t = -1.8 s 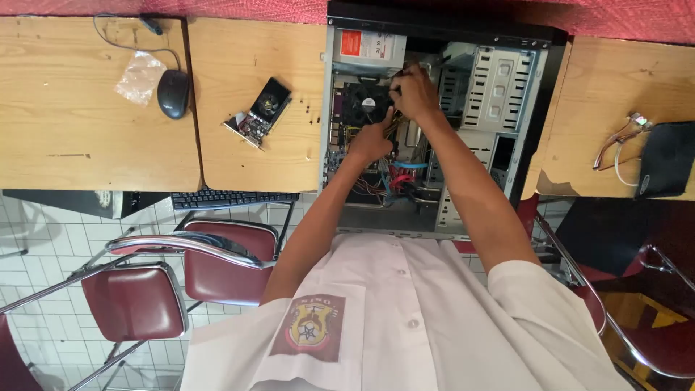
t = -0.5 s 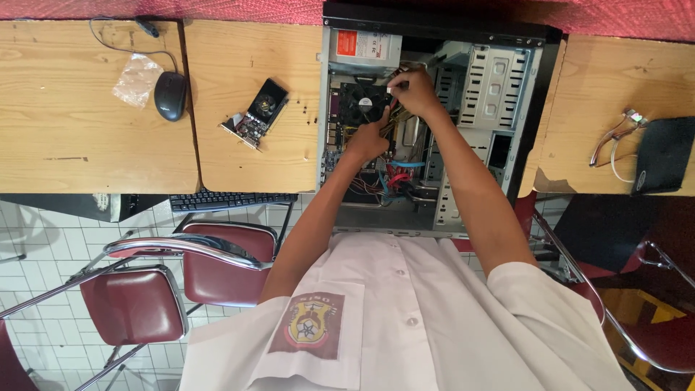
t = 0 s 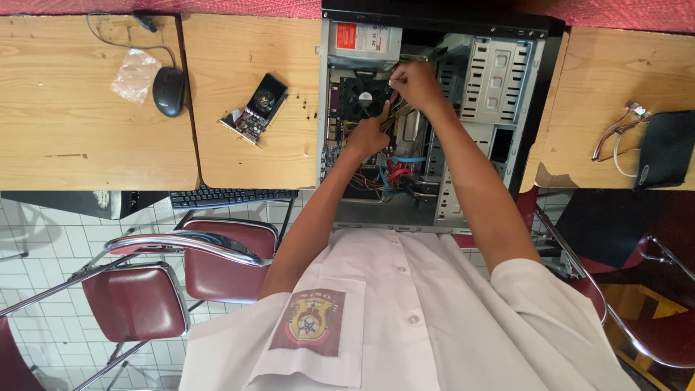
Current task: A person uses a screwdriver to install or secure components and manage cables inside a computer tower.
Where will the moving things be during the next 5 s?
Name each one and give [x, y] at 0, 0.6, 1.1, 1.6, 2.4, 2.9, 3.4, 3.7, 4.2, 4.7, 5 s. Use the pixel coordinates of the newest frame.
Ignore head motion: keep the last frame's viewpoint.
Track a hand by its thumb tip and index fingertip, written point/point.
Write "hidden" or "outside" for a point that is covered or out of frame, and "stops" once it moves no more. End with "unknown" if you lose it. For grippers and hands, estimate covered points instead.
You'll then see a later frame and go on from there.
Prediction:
yellow, black and red power cable bundle: [400, 108] [400, 107] [398, 108] [396, 110] [388, 119] [394, 114] [424, 97] stops
left hand: [381, 138]/[388, 100] [381, 139]/[390, 101] [380, 138]/[389, 101] [379, 138]/[388, 101] [365, 124]/[368, 100] [365, 124]/[367, 99] [371, 131]/[369, 102] [368, 124]/[365, 99] [367, 129]/[366, 103] [301, 111]/[298, 91] [298, 119]/[307, 96]
right hand: [389, 81]/[389, 81] [391, 82]/[393, 90] [389, 83]/[390, 84] [386, 87]/[389, 86] [388, 85]/[391, 89] [400, 84]/[392, 74] [387, 155]/[388, 153] [389, 151]/[386, 152] [389, 154]/[388, 152] [469, 144]/[464, 135] [552, 143]/[551, 132]

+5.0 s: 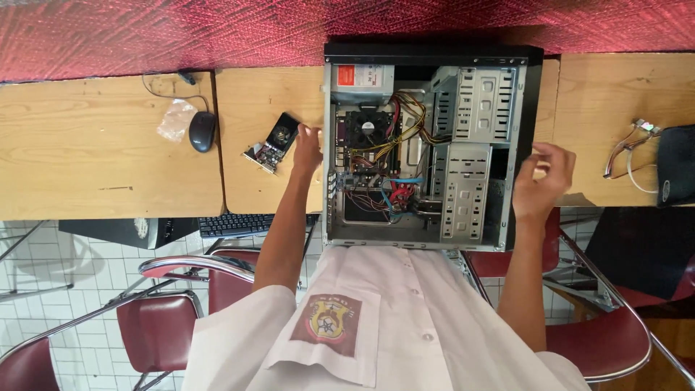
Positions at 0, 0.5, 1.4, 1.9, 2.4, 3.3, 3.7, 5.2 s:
left hand: [311, 152]/[319, 132] [322, 148]/[314, 125] [325, 149]/[327, 148] [327, 173]/[325, 164] [327, 174]/[327, 168] [313, 136]/[315, 131] [326, 150]/[317, 132] [323, 140]/[321, 135]
right hand: [537, 156]/[533, 146] [536, 170]/[538, 161] stops

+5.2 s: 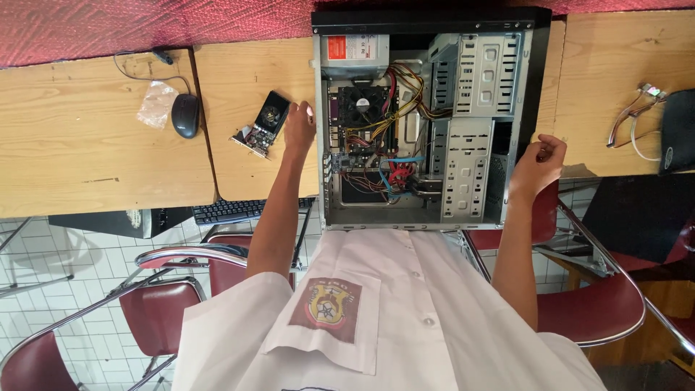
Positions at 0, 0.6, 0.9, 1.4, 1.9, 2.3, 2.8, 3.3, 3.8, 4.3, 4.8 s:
red and black screwdriver: hidden hidden hidden hidden hidden hidden hidden hidden [537, 123] [591, 111] [578, 110]
left hand: [312, 119]/[310, 115] [312, 125]/[315, 123] [313, 127]/[315, 124] [304, 134]/[309, 130] [306, 134]/[303, 135] [301, 133]/[299, 136] [303, 137]/[305, 138] [304, 134]/[302, 134] [295, 136]/[295, 131] [290, 133]/[291, 129] [290, 133]/[291, 129]
right hand: [541, 146]/[541, 139] [541, 146]/[541, 139] [541, 146]/[541, 139] [603, 149]/[589, 171] [489, 187]/[506, 189] [483, 215]/[492, 206] [680, 59]/[629, 84] [495, 142]/[511, 136] [528, 136]/[525, 138] [560, 127]/[568, 131] [552, 123]/[559, 126]

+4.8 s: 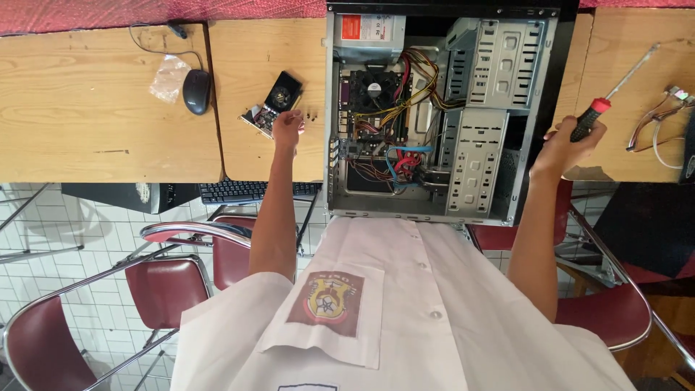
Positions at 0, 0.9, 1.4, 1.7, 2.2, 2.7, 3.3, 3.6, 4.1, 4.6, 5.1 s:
red and black screwdriver: [601, 105] [598, 107] [596, 105] [585, 100] [412, 115] [457, 118] [435, 142] [424, 149] [426, 143] [421, 140] [419, 142]
left hand: [298, 116]/[300, 111] [308, 106]/[313, 101] [311, 98]/[315, 89] [302, 72]/[296, 66] [329, 76]/[325, 60] [304, 112]/[298, 104] [308, 125]/[308, 116] [368, 124]/[377, 111] [405, 173]/[404, 164] stops
right hand: [572, 118]/[579, 122] [572, 121]/[578, 125] [570, 119]/[576, 124] [560, 115]/[568, 117] [421, 137]/[430, 121] [463, 132]/[473, 114] [440, 151]/[443, 138] [429, 154]/[428, 142] [432, 150]/[430, 138] [424, 148]/[422, 137] [423, 150]/[420, 138]

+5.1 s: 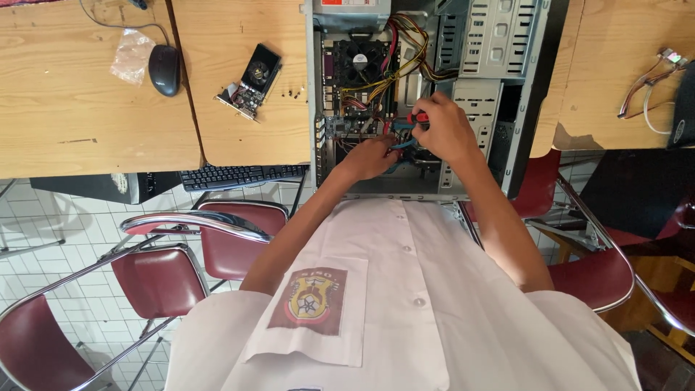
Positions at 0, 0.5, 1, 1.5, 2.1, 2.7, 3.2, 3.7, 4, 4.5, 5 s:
red and black screwdriver: [414, 118] [412, 118] [413, 116] [415, 114] [413, 114] [413, 117] [409, 118] [399, 122] [406, 120] [405, 118] [411, 118]
left hand: [398, 151]/[395, 140] [398, 149]/[395, 138] [398, 154]/[399, 137] [397, 155]/[398, 137] [398, 154]/[398, 137] [397, 154]/[397, 137] [396, 151]/[396, 136] [397, 146]/[397, 134] [399, 140]/[396, 136] [404, 122]/[403, 117] [397, 122]/[395, 125]
right hand: [418, 126]/[416, 114] [418, 122]/[414, 112] [417, 113]/[427, 101] [419, 111]/[432, 103] [421, 110]/[433, 102] [418, 112]/[430, 104] [407, 121]/[414, 109] [402, 131]/[407, 118] [411, 120]/[407, 98] stops

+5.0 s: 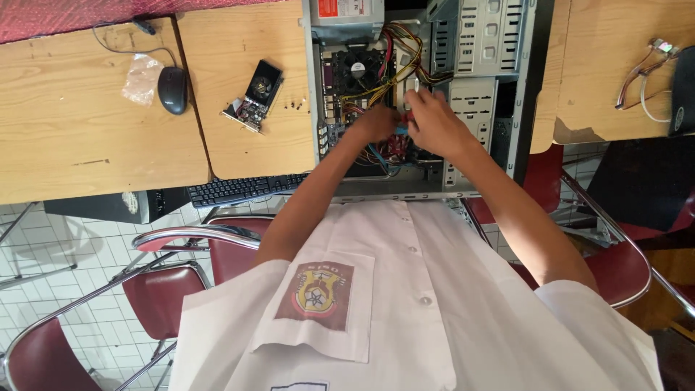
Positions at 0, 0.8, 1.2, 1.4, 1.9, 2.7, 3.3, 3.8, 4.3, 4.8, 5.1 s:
red and black screwdriver: [408, 115] [411, 114] [407, 117] [408, 120] [407, 117] [407, 118] [435, 113] [435, 103] [427, 97] [419, 99] [421, 106]
small metal screw: hidden hidden hidden hidden hidden hidden hidden [394, 100] [363, 84] [353, 82] [354, 88]
left hand: [395, 123]/[394, 127] [391, 115]/[397, 109] [394, 115]/[399, 109] [391, 115]/[395, 111] [393, 115]/[400, 107] [390, 117]/[396, 115] [400, 117]/[407, 110] [393, 100]/[398, 95] [363, 90]/[365, 75] [354, 91]/[355, 78] [355, 95]/[356, 85]
right hand: [408, 117]/[406, 97] [409, 118]/[413, 101] [410, 120]/[411, 107] [409, 123]/[413, 107] [407, 119]/[410, 104] [419, 129]/[413, 116] [450, 123]/[448, 109] [454, 115]/[455, 101] [460, 114]/[462, 96] [451, 120]/[454, 103] [453, 125]/[454, 110]

